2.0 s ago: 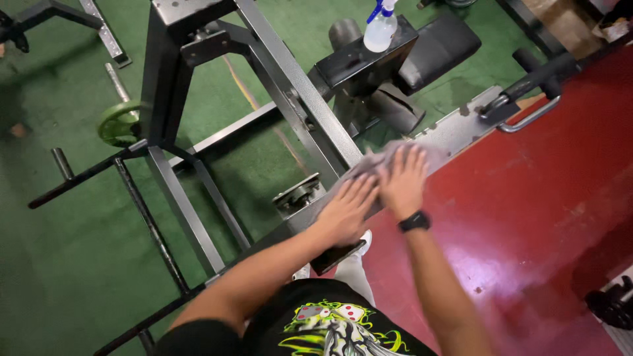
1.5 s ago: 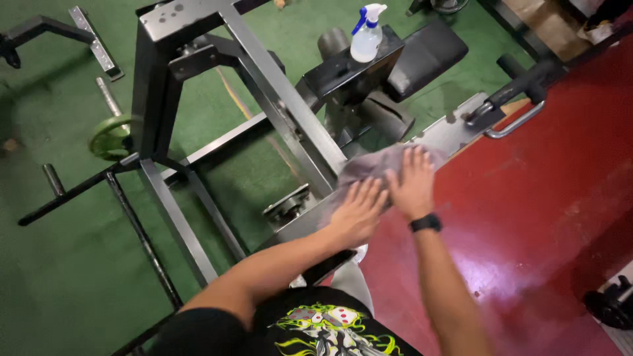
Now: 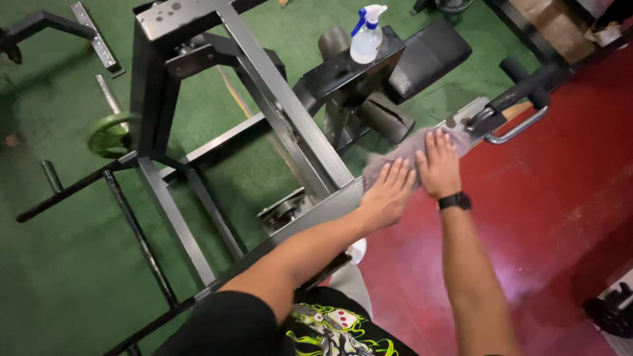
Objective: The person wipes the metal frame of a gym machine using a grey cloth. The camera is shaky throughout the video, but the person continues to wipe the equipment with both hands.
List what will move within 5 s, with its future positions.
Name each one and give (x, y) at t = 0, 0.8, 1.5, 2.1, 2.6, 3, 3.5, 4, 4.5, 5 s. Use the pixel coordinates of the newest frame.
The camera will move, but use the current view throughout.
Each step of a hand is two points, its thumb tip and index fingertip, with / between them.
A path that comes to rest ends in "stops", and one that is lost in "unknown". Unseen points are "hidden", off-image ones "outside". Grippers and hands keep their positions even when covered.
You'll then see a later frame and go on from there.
grey cloth: (413, 155) (356, 192) (414, 151) (375, 181) (376, 175) (421, 146) (399, 166) (344, 206) (405, 163) (396, 166)
left hand: (407, 197)/(414, 172) (358, 249)/(356, 214) (409, 184)/(412, 155) (362, 229)/(369, 199) (369, 222)/(379, 195) (415, 186)/(422, 159) (388, 212)/(396, 175) (337, 263)/(341, 228) (398, 199)/(404, 176) (385, 216)/(393, 179)
right hand: (417, 152)/(428, 132) (365, 179)/(389, 167) (422, 129)/(442, 115) (380, 164)/(406, 155) (385, 163)/(411, 150) (423, 130)/(442, 115) (396, 143)/(428, 131) (339, 194)/(368, 175) (397, 145)/(421, 124) (394, 151)/(423, 136)

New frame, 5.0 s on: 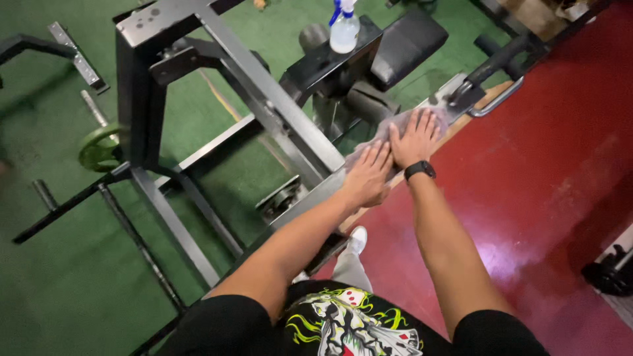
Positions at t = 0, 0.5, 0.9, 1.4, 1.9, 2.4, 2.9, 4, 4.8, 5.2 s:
grey cloth: (394, 140) (342, 185) (400, 135) (401, 134) (348, 187) (394, 143) (409, 128) (407, 136) (347, 185) (360, 174)
left hand: (388, 190)/(392, 152) (351, 233)/(348, 208) (396, 174)/(399, 152) (402, 171)/(400, 144) (348, 218)/(348, 196) (395, 187)/(398, 152) (411, 165)/(405, 124) (413, 169)/(407, 145) (346, 223)/(354, 200) (364, 218)/(363, 185)
right hand: (390, 127)/(417, 109) (339, 177)/(363, 155) (391, 123)/(414, 103) (396, 118)/(421, 100) (355, 172)/(386, 159) (396, 127)/(424, 111) (405, 105)/(429, 89) (404, 121)/(428, 103) (355, 174)/(385, 158) (363, 160)/(395, 145)

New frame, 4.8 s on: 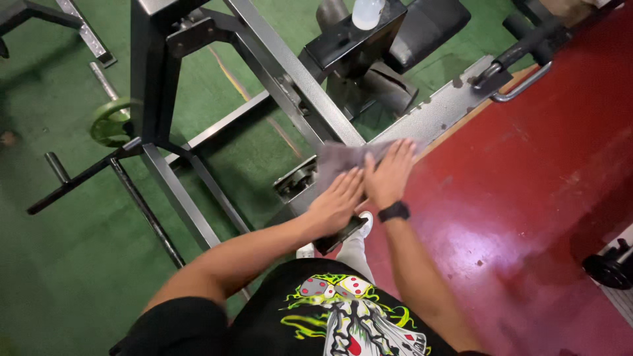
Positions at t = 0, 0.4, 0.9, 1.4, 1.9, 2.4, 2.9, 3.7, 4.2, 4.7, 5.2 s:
grey cloth: (358, 166) (372, 155) (422, 115) (353, 170) (395, 131) (427, 105) (361, 170) (420, 109) (381, 149) (379, 153) (422, 103)
left hand: (356, 204)/(366, 181) (374, 199)/(375, 166) (418, 162)/(419, 116) (349, 220)/(358, 183) (390, 172)/(403, 148) (424, 134)/(430, 110) (341, 211)/(361, 190) (419, 143)/(424, 121) (370, 192)/(385, 167) (373, 190)/(384, 169) (422, 133)/(428, 113)
right hand: (366, 155)/(398, 140) (375, 141)/(409, 126) (419, 93)/(451, 78) (357, 158)/(392, 143) (393, 123)/(428, 102) (419, 88)/(444, 69) (358, 161)/(392, 145) (413, 93)/(437, 72) (380, 139)/(411, 121) (383, 138)/(408, 123) (424, 85)/(445, 67)

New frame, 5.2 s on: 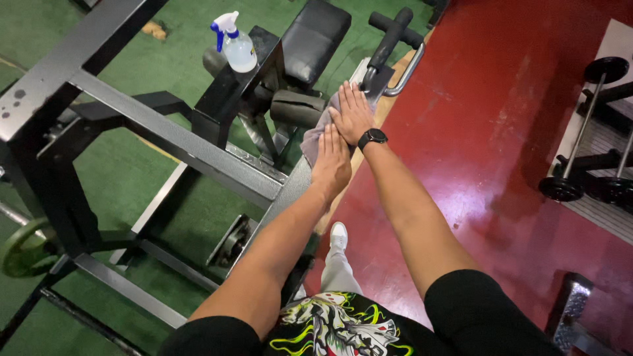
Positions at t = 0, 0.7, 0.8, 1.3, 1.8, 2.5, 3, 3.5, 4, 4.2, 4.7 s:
grey cloth: (332, 127) (287, 234) (285, 233) (326, 151) (319, 165) (290, 222) (294, 221) (289, 220) (284, 240) (286, 229) (282, 233)
left hand: (343, 156)/(341, 135) (288, 283)/(298, 254) (286, 281)/(297, 252) (337, 194)/(333, 166) (331, 212)/(329, 178) (295, 279)/(276, 247) (270, 273)/(256, 258) (301, 280)/(288, 245) (276, 289)/(266, 263) (290, 282)/(274, 249) (304, 294)/(281, 264)
right hand: (328, 109)/(340, 86) (285, 226)/(309, 195) (282, 227)/(306, 193) (316, 140)/(336, 112) (316, 153)/(337, 124) (286, 209)/(291, 179) (285, 210)/(286, 183) (285, 218)/(292, 187) (284, 221)/(285, 198) (286, 217)/(283, 191) (295, 202)/(309, 176)

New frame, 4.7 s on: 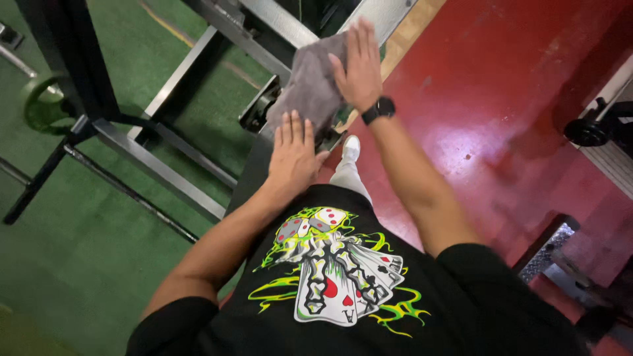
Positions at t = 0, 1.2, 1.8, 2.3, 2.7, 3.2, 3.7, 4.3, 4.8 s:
grey cloth: (313, 87) outside (332, 58) (344, 41) outside outside (325, 80) (378, 3) (310, 99)
left hand: (327, 153)/(308, 121) (399, 31)/outside (342, 118)/(335, 70) (361, 94)/(358, 53) (411, 37)/outside (391, 46)/outside (340, 133)/(331, 97) (387, 50)/(382, 5) (332, 147)/(321, 108)
right hand: (331, 54)/(351, 24) outside (327, 49)/(346, 17) (351, 24)/outside outside outside (325, 73)/(340, 42) outside (316, 89)/(329, 59)

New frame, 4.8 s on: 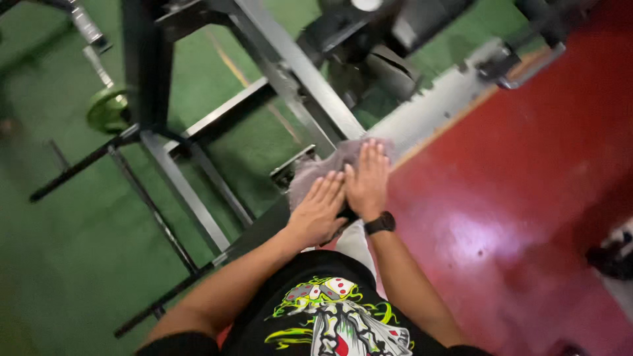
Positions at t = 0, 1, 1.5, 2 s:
grey cloth: (338, 173) (367, 148) (420, 102) (382, 133)
left hand: (346, 221)/(346, 185) (369, 193)/(374, 164) (423, 137)/(422, 101) (381, 184)/(385, 150)
right hand: (346, 166)/(364, 144) (378, 140)/(403, 119) (424, 83)/(441, 64) (385, 128)/(409, 110)

